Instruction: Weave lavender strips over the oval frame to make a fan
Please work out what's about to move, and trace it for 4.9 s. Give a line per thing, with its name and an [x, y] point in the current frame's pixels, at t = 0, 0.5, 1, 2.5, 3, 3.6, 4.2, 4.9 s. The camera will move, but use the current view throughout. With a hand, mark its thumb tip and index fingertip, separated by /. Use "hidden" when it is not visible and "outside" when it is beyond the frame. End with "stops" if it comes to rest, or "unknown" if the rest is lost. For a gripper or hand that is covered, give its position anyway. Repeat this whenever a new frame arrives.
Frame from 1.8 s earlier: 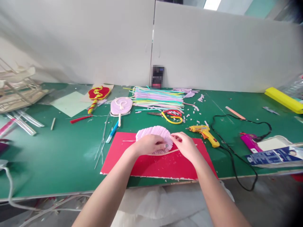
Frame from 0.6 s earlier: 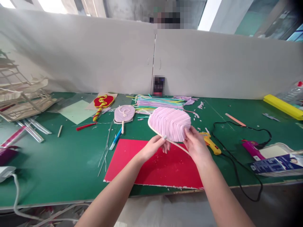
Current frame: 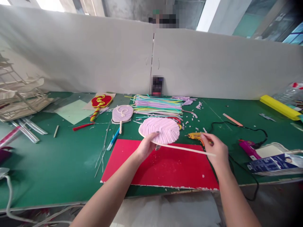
yellow hot glue gun: [200, 137] [202, 137] [215, 130] [192, 136] [192, 137] [192, 137] [193, 138] [195, 137]
right hand: [202, 136]/[202, 135] [202, 141]/[205, 143] [213, 137]/[215, 136] [185, 146]/[193, 141] [187, 146]/[193, 141] [189, 147]/[195, 142] [190, 147]/[196, 142] [191, 147]/[197, 142]

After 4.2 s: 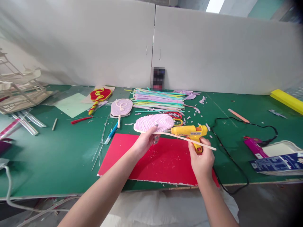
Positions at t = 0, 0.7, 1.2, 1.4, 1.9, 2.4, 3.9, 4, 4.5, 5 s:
lavender oval fan with cream trim: [154, 124] [154, 123] [154, 123] [154, 123] [154, 123] [154, 123] [153, 137] [152, 140] [153, 144] [150, 143]
yellow hot glue gun: [194, 133] [196, 133] [197, 132] [198, 132] [199, 132] [200, 131] [210, 135] [208, 136] stops
left hand: [159, 126]/[156, 133] [159, 126]/[157, 131] [159, 126]/[156, 132] [159, 127]/[156, 132] [158, 128]/[155, 132] [158, 128]/[155, 132] [158, 143]/[152, 151] [157, 143]/[151, 155] [150, 150]/[151, 153] [162, 154]/[165, 156]
right hand: [191, 143]/[197, 138] [192, 143]/[199, 138] [192, 142]/[199, 138] [193, 142]/[198, 140] [194, 141]/[199, 140] [195, 141]/[201, 139] [206, 141]/[213, 140] [205, 142]/[212, 140] [207, 144]/[207, 142] [173, 161]/[172, 164]

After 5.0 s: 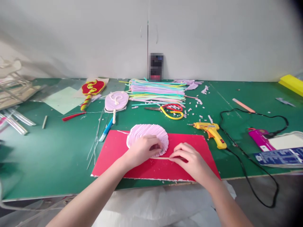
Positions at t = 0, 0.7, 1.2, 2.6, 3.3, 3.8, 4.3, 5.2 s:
left hand: [161, 150]/[164, 152] [160, 151]/[163, 152] [161, 151]/[162, 152] [163, 152]/[164, 151] [162, 151]/[164, 151] [161, 153]/[165, 152] [153, 155]/[165, 155] [152, 157]/[161, 155]
right hand: [172, 157]/[172, 160] [171, 153]/[170, 155] [171, 152]/[169, 153] [171, 153]/[166, 153] [170, 155]/[164, 155] stops

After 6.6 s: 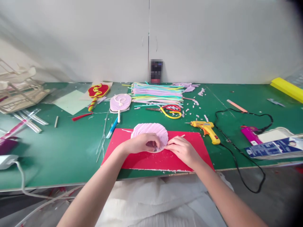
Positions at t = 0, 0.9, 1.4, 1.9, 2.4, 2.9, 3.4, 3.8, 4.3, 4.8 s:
left hand: [156, 151]/[160, 150] [146, 147]/[150, 148] [150, 146]/[153, 146] [151, 153]/[154, 150] [150, 151]/[153, 150] [151, 152]/[154, 150] [147, 148]/[151, 148] [148, 147]/[151, 148] [150, 148]/[152, 148] [151, 149]/[152, 147]

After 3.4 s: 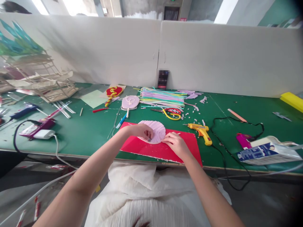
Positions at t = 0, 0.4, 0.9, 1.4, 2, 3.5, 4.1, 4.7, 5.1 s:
left hand: [147, 139]/[150, 140] [148, 139]/[150, 140] [149, 139]/[151, 140] [150, 140]/[151, 140] [151, 141]/[151, 141] [154, 141]/[152, 139] stops

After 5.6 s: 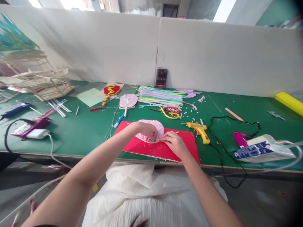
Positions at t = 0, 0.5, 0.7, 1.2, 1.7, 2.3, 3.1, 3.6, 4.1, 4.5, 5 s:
left hand: [153, 140]/[153, 142] [155, 140]/[152, 142] [155, 141]/[153, 142] [155, 140]/[153, 142] [154, 140]/[152, 142] [155, 139]/[152, 142] [157, 139]/[158, 137] stops

